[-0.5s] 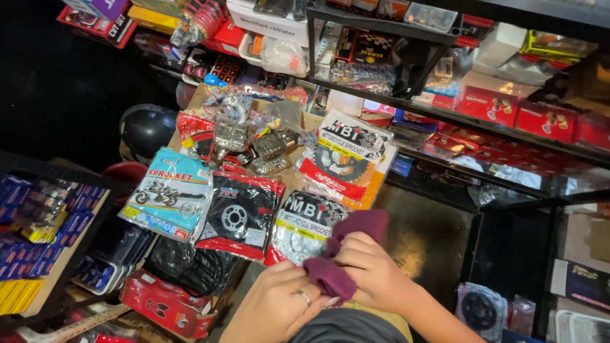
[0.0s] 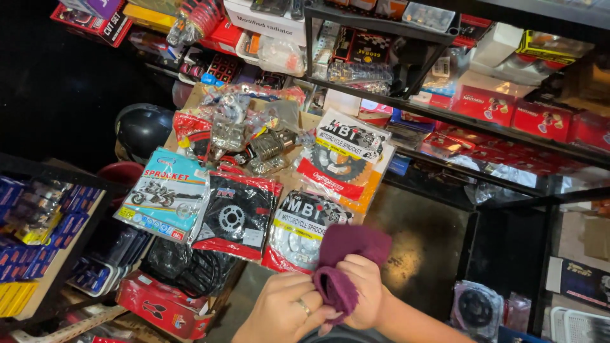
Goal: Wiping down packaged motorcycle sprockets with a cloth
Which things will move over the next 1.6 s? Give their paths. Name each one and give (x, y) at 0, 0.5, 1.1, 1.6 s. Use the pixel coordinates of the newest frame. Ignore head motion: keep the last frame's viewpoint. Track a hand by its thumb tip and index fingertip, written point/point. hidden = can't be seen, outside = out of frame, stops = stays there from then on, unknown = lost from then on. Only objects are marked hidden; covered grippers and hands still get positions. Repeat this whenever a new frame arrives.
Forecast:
maroon cloth: (345, 262) (348, 259) (337, 238) (327, 236)
small part in clear plastic packet: hidden (320, 290) (333, 276) hidden
left hand: (335, 313)/(322, 308) (323, 308)/(309, 308) (332, 281)/(323, 287) (321, 264)/(316, 273)
right hand: (319, 303)/(327, 291) (337, 289)/(335, 272) (340, 257)/(330, 241) (318, 260)/(308, 248)

